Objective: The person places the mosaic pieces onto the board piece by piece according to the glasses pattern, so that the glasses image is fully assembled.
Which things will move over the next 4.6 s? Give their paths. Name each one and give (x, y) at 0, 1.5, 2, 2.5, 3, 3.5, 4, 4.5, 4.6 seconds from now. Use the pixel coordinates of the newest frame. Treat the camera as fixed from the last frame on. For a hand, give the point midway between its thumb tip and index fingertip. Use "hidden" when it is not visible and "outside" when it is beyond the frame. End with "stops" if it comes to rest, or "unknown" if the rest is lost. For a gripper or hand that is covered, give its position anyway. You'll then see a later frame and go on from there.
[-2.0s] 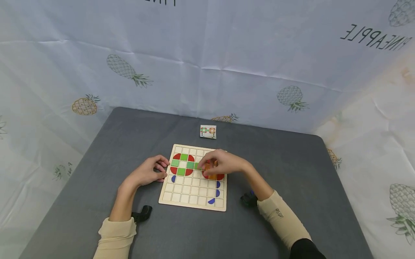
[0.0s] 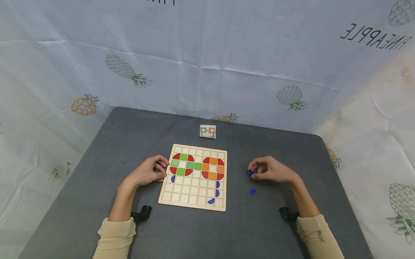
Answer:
blue semicircle mosaic piece: (250, 173) (170, 188) stops
blue semicircle mosaic piece: (253, 191) (253, 191) (253, 191) (253, 191) (253, 191) (253, 191) (253, 192) (248, 188) (245, 187)
right hand: (251, 176) (168, 190) (168, 188) (184, 184) (223, 184) (250, 194) (254, 195) (249, 191) (246, 190)

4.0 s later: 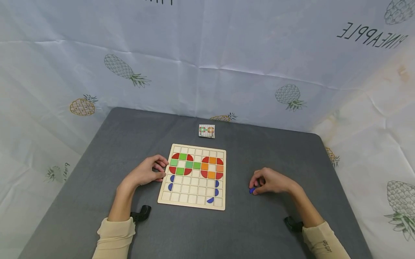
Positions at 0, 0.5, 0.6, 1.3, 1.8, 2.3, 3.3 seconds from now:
blue semicircle mosaic piece: (252, 191) (247, 187) (244, 186) (209, 187) (182, 191) (174, 195) (174, 196)
right hand: (253, 194) (248, 190) (245, 189) (210, 191) (183, 194) (173, 199) (185, 194)

